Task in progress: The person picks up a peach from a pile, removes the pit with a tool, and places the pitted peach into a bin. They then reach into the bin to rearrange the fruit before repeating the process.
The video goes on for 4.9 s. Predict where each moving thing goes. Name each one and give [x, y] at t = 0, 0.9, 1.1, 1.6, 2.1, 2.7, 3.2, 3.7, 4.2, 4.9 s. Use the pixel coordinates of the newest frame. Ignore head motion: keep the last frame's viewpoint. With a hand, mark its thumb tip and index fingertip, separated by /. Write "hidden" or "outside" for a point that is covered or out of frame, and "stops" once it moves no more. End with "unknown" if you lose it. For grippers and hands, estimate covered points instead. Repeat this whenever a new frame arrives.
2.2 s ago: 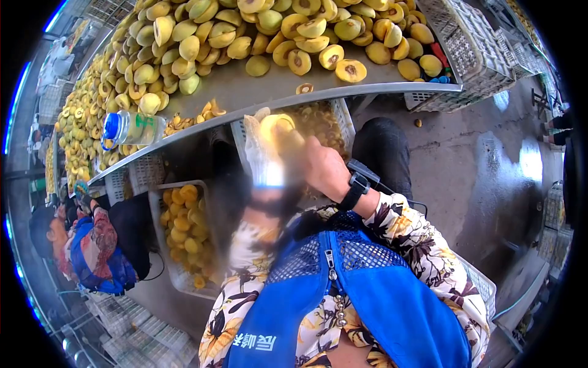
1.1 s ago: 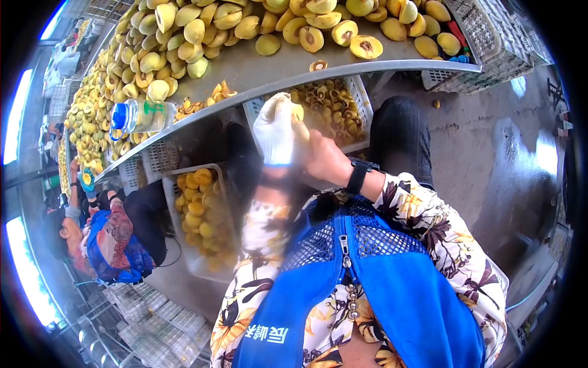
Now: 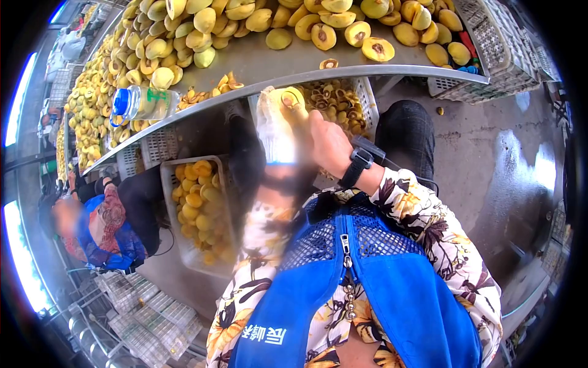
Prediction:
wooden-handled pitting tool: [298, 112] [295, 123] [294, 130] [300, 127] [301, 125] [302, 133] [296, 129] [298, 143] [293, 153] [287, 161]
yellow peach half: [290, 99] [293, 111] [295, 116] [299, 110] [299, 113] [299, 113] [292, 112] [302, 123] [294, 130] [284, 137]
left hand: [275, 98]/[278, 92] [275, 100]/[283, 96] [277, 103]/[286, 100] [284, 100]/[287, 94] [288, 100]/[292, 97] [286, 105]/[288, 101] [278, 96]/[287, 100] [292, 106]/[295, 110] [279, 114]/[290, 118] [264, 123]/[279, 130]
right hand: [311, 128]/[311, 129] [297, 147]/[301, 131] [283, 157]/[303, 149] [301, 150]/[306, 144] [303, 141]/[307, 148] [292, 148]/[295, 153] [301, 154]/[302, 146] [295, 163]/[296, 162] [292, 176]/[295, 172] [288, 179]/[287, 174]

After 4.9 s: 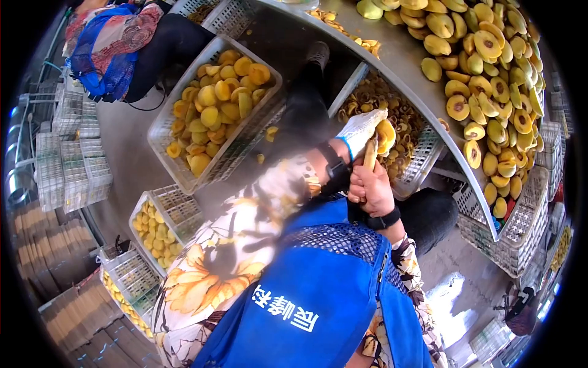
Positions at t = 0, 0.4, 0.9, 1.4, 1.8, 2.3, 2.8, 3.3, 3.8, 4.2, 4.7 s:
wooden-handled pitting tool: [370, 155] [383, 151] [375, 165] [378, 170] [365, 158] [366, 156] [372, 155] [356, 154] [338, 152] [344, 145] [340, 140]
yellow peach half: [385, 136] [229, 101] hidden hidden hidden hidden hidden hidden hidden hidden hidden
yellow peach half: [271, 133] [271, 133] [271, 133] [236, 125] [196, 116] hidden hidden hidden hidden hidden hidden
left hand: [384, 111]/[386, 128] [208, 84]/[227, 85] [276, 141]/[272, 132] [285, 137]/[282, 131] [207, 120]/[198, 115] [222, 105]/[225, 95] [180, 143]/[166, 136] [165, 91]/[156, 92] [201, 74]/[197, 70] [218, 42]/[213, 44] [224, 46]/[213, 53]
right hand: [356, 167]/[358, 163] [372, 162]/[374, 162] [364, 173]/[366, 172] [367, 174]/[370, 174] [355, 165]/[359, 164] [355, 167]/[358, 164] [364, 163]/[368, 162] [347, 159]/[354, 156] [333, 157]/[336, 150] [336, 152]/[342, 148] [331, 144]/[337, 136]

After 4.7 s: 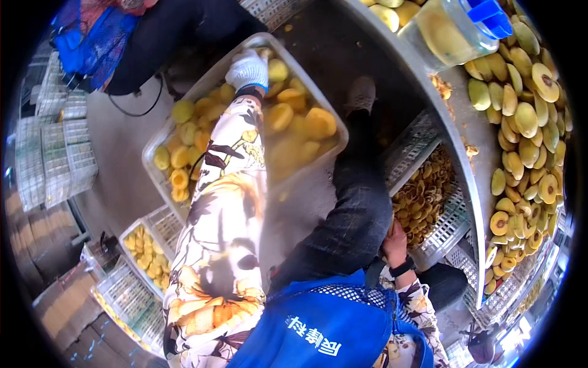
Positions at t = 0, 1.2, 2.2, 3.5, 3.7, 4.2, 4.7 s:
wooden-handled pitting tool: [391, 225] [399, 231] [393, 225] [392, 222] [387, 228] [387, 233] [406, 234]
left hand: [267, 53]/[248, 60] [332, 147]/[335, 142] [259, 68]/[234, 61] [210, 126]/[198, 116] [205, 146]/[192, 136] [243, 210]/[240, 200] [261, 169]/[253, 159]
right hand: [382, 228]/[388, 219] [389, 239]/[397, 231] [388, 230]/[389, 213] [383, 230]/[389, 224] [381, 235]/[384, 232] [380, 240]/[384, 234] [396, 240]/[401, 237]

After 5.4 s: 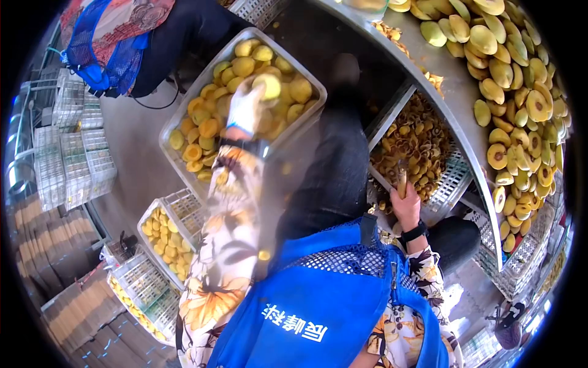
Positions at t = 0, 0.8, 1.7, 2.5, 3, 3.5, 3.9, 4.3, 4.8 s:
wooden-handled pitting tool: [401, 182] [408, 176] hidden hidden [532, 98] hidden [508, 216] [485, 211] [458, 218]
yellow peach half: hidden hidden hidden hidden hidden hidden [514, 181] [480, 209] [460, 200]
left hand: [263, 86]/[262, 80] [304, 71]/[290, 61] unknown

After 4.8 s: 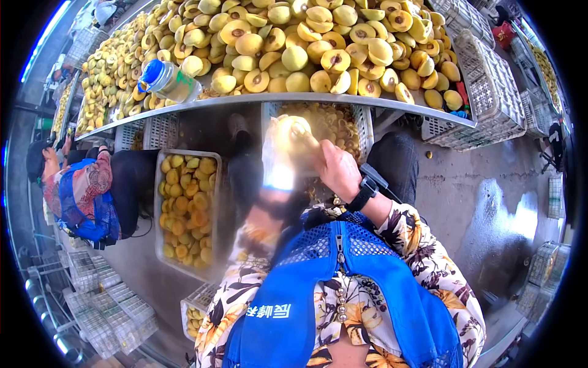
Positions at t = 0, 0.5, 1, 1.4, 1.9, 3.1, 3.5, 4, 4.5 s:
wooden-handled pitting tool: [308, 143] [303, 156] [299, 155] [299, 158] [295, 144] [288, 104] [290, 140] [291, 143] [301, 127]
yellow peach half: [293, 132] [296, 142] [293, 138] [296, 137] [240, 143] hidden hidden hidden hidden
yellow peach half: hidden hidden hidden hidden hidden [268, 119] [264, 130] [279, 128] [271, 138]
left hand: [275, 122]/[295, 121] [293, 129]/[299, 126] [277, 123]/[290, 127] [285, 117]/[292, 122] [224, 142]/[239, 135] [279, 128]/[248, 107] [242, 126]/[264, 121] [273, 128]/[270, 117] [257, 106]/[283, 123]
right hand: [315, 159]/[324, 153] [312, 178]/[317, 170] [302, 174]/[305, 164] [298, 178]/[299, 173] [294, 163]/[290, 162] [277, 120]/[273, 112] [293, 151]/[301, 142] [296, 169]/[305, 156] [293, 143]/[303, 132]

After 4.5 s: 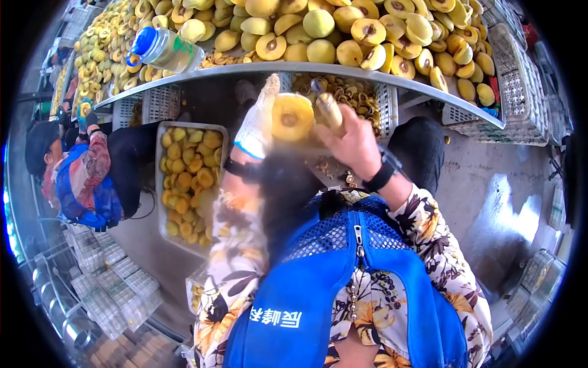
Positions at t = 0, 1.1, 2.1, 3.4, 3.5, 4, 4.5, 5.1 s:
wooden-handled pitting tool: [328, 109] [309, 126] [306, 138] [347, 93] [339, 78] [321, 105] [325, 120] [314, 126]
yellow peach half: [291, 119] [302, 104] [307, 113] hidden hidden hidden hidden hidden
yellow peach half with pit: [270, 47] [270, 47] [270, 47] [275, 44] [296, 66] [306, 120] [281, 118] [299, 114]
left hand: [275, 79]/[306, 102] [281, 88]/[294, 84] [293, 90]/[301, 94] [288, 54]/[261, 20] [309, 83]/[283, 35] [288, 112]/[297, 108] [257, 111]/[276, 103] [293, 113]/[289, 101]
right hand: [318, 128]/[330, 113] [316, 151]/[325, 140] [304, 164]/[299, 154] [327, 110]/[341, 87] [320, 92]/[335, 68] [312, 117]/[316, 103] [316, 135]/[331, 128] [321, 152]/[329, 144]

